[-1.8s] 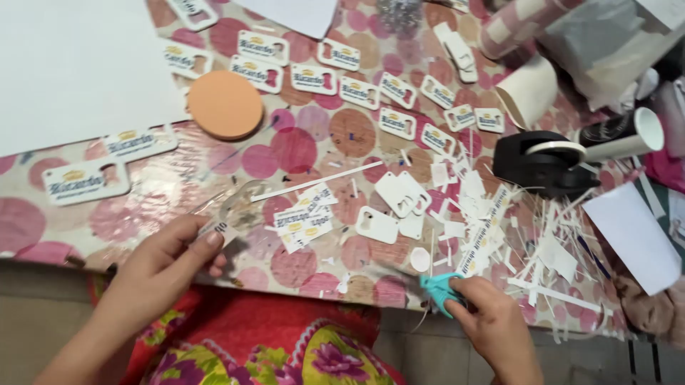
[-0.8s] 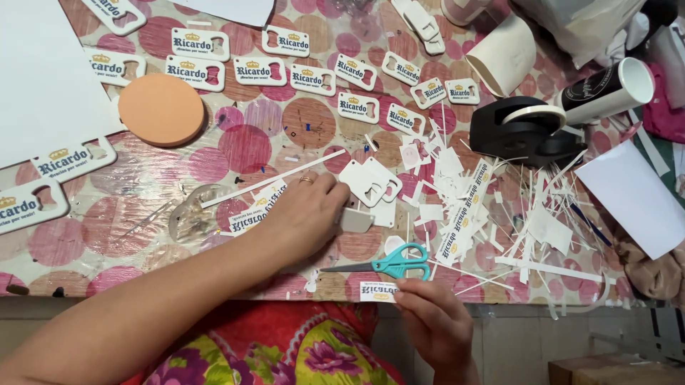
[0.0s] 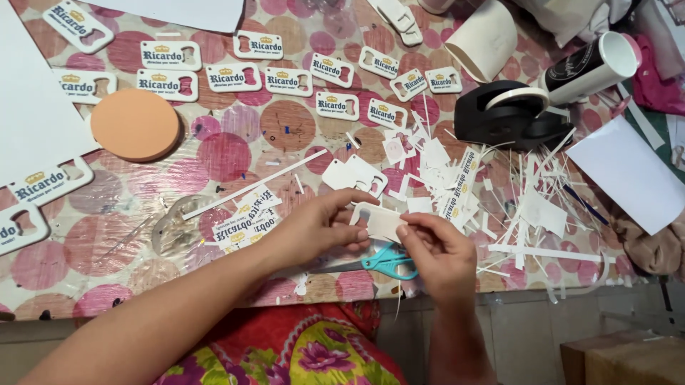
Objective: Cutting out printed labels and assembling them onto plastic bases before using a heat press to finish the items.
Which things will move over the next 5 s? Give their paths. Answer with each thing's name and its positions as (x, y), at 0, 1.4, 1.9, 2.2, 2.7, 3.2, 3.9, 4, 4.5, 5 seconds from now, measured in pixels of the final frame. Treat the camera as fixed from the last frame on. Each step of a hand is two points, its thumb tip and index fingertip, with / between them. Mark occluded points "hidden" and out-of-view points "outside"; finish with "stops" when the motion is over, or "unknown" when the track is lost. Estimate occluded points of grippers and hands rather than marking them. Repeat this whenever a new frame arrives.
printed Ricardo paper label: (385, 225) (366, 222) (368, 222) (367, 223) (367, 223) (368, 223) (366, 222) (365, 223) (420, 215) hidden
blank white bottle opener: (377, 221) (358, 220) (359, 221) (359, 222) (359, 221) (360, 221) (357, 221) (357, 222) (411, 212) hidden
left hand: (363, 237)/(376, 205) (347, 230)/(357, 205) (349, 232)/(357, 207) (348, 232)/(357, 207) (348, 233)/(357, 208) (348, 232)/(357, 207) (348, 232)/(359, 207) (348, 232)/(357, 209) (410, 222)/(405, 211) (493, 117)/(498, 119)
right hand: (404, 231)/(407, 219) (382, 237)/(407, 233) (383, 236)/(408, 234) (383, 237)/(407, 235) (385, 237)/(407, 235) (385, 237)/(408, 234) (382, 230)/(408, 218) (380, 228)/(408, 217) (519, 189)/(503, 184) (549, 108)/(541, 112)

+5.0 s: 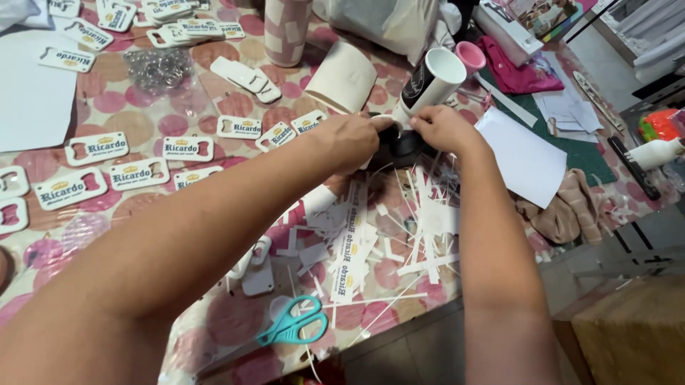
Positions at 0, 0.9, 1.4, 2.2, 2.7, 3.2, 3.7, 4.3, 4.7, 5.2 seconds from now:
printed Ricardo paper label: hidden hidden hidden (315, 218) (310, 223) (308, 222) (303, 238) (288, 261) (227, 307) (114, 255)
blank white bottle opener: hidden hidden hidden (303, 222) (300, 228) (298, 227) (290, 242) (279, 265) (216, 313) (98, 264)
short strip of tape: hidden (422, 151) (416, 156) (333, 220) (320, 221) (317, 221) (312, 231) (295, 257) (233, 301) (123, 251)
left hand: (360, 147)/(369, 145) (386, 151)/(388, 153) (393, 156)/(393, 160) (320, 225)/(310, 228) (309, 237)/(309, 229) (306, 237)/(304, 228) (306, 237)/(290, 247) (294, 269)/(291, 262) (236, 316)/(237, 307) (34, 377)/(34, 353)
right hand: (413, 123)/(411, 127) (438, 155)/(440, 158) (430, 160)/(430, 166) (335, 222)/(337, 219) (325, 224)/(328, 223) (319, 230)/(336, 237) (309, 256)/(308, 256) (304, 279)/(299, 256) (249, 306)/(240, 296) (122, 253)/(119, 237)

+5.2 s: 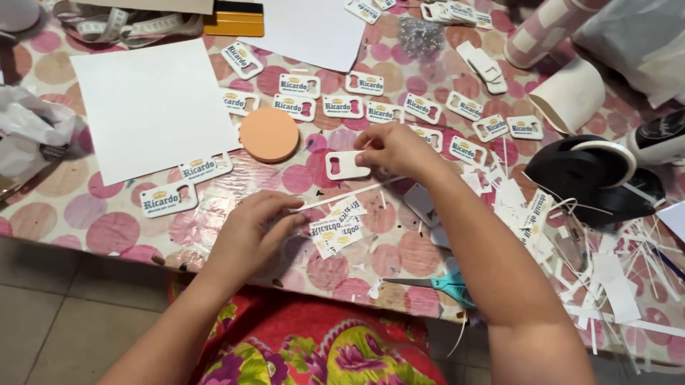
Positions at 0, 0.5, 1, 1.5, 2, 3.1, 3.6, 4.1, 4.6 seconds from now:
blank white bottle opener: (420, 201) (422, 203) (381, 255) (291, 189) (304, 194) (338, 212) (348, 220) (351, 220) (356, 225)
printed Ricardo paper label: hidden hidden hidden (328, 227) (337, 229) (385, 234) (357, 221) (362, 222) (367, 227)
left hand: (300, 219)/(303, 204) (312, 224)/(318, 211) (353, 221)/(374, 225) (287, 196)/(279, 188) (300, 203)/(289, 188) (328, 217)/(329, 188) (345, 230)/(342, 200) (348, 228)/(345, 202) (350, 232)/(347, 206)
right hand: (358, 165)/(356, 152) (425, 222)/(433, 200) (385, 250)/(379, 244) (347, 250)/(343, 225) (357, 250)/(353, 242) (403, 219)/(397, 213) (372, 224)/(367, 215) (385, 241)/(404, 220) (387, 240)/(407, 235)

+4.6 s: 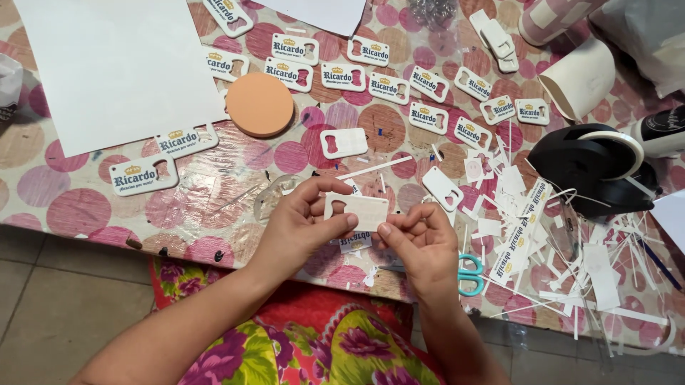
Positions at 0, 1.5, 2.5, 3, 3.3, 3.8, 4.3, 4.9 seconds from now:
blank white bottle opener: (356, 212) (361, 214) (365, 213) (375, 217) (377, 217) (376, 216) (402, 218) hidden
printed Ricardo paper label: (366, 213) (372, 215) (375, 214) (385, 218) (386, 219) (386, 218) (412, 222) hidden
left hand: (348, 219)/(346, 190) (357, 216)/(356, 193) (360, 218)/(359, 191) (368, 221)/(370, 211) (373, 221)/(374, 212) (372, 221)/(373, 210) (406, 228)/(401, 227) (593, 171)/(587, 168)
right hand: (386, 227)/(407, 223) (391, 215)/(417, 210) (393, 216)/(421, 213) (403, 219)/(431, 219) (405, 220)/(432, 222) (406, 220)/(431, 221) (424, 227)/(450, 229) (614, 172)/(606, 175)

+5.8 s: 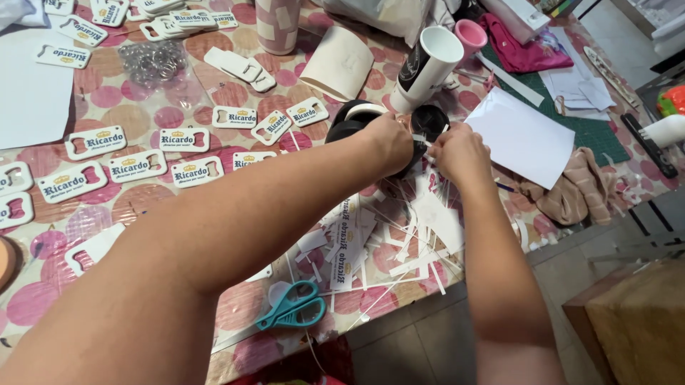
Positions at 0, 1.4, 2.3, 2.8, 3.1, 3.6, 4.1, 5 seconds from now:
blank white bottle opener: hidden (282, 221) (265, 240) (252, 268) (244, 305) (163, 255) (143, 237) (143, 237)
blank white bottle opener: (229, 241) (229, 241) (229, 241) (229, 241) (229, 241) (229, 241) (229, 241) (240, 231)
printed Ricardo paper label: hidden (293, 215) (279, 235) (267, 264) (251, 300) (178, 250) (150, 234) (150, 234)
short strip of tape: (429, 143) (309, 209) (290, 229) (275, 258) hidden hidden hidden hidden
short strip of tape: (429, 143) (309, 209) (290, 229) (275, 258) (259, 296) (183, 247) hidden hidden
left hand: (402, 148)/(399, 142) (284, 232)/(287, 227) (284, 232)/(268, 242) (276, 261)/(265, 269) (250, 312)/(262, 293) (137, 331)/(116, 290) (84, 370)/(80, 343) (131, 358)/(137, 333)
right hand: (428, 149)/(434, 153) (308, 213)/(314, 215) (292, 268)/(283, 258) (273, 291)/(266, 251) (273, 292)/(265, 282) (191, 238)/(176, 227) (209, 226)/(210, 217) (247, 240)/(246, 218)

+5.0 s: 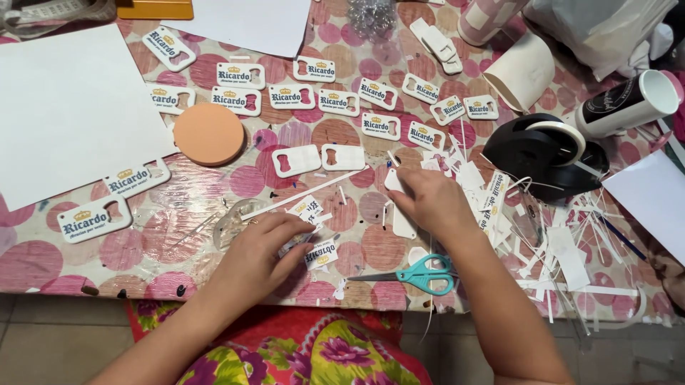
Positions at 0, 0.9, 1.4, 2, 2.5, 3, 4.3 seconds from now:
blank white bottle opener: (398, 184) (260, 211) (293, 220) (307, 234) (313, 229) (314, 227) (319, 226)
printed Ricardo paper label: (320, 255) (320, 255) (335, 232) (322, 231) (328, 228) (330, 226) (335, 223)
left hand: (307, 247)/(316, 229) (267, 213)/(274, 207) (291, 226)/(295, 199) (311, 242)/(312, 219) (314, 237)/(318, 215) (317, 236)/(320, 213) (296, 209)/(322, 207)
right hand: (392, 194)/(397, 175) (332, 264)/(324, 251) (356, 242)/(350, 224) (349, 233)/(355, 206) (349, 239)/(370, 221) (351, 238)/(373, 221) (354, 227)/(380, 216)

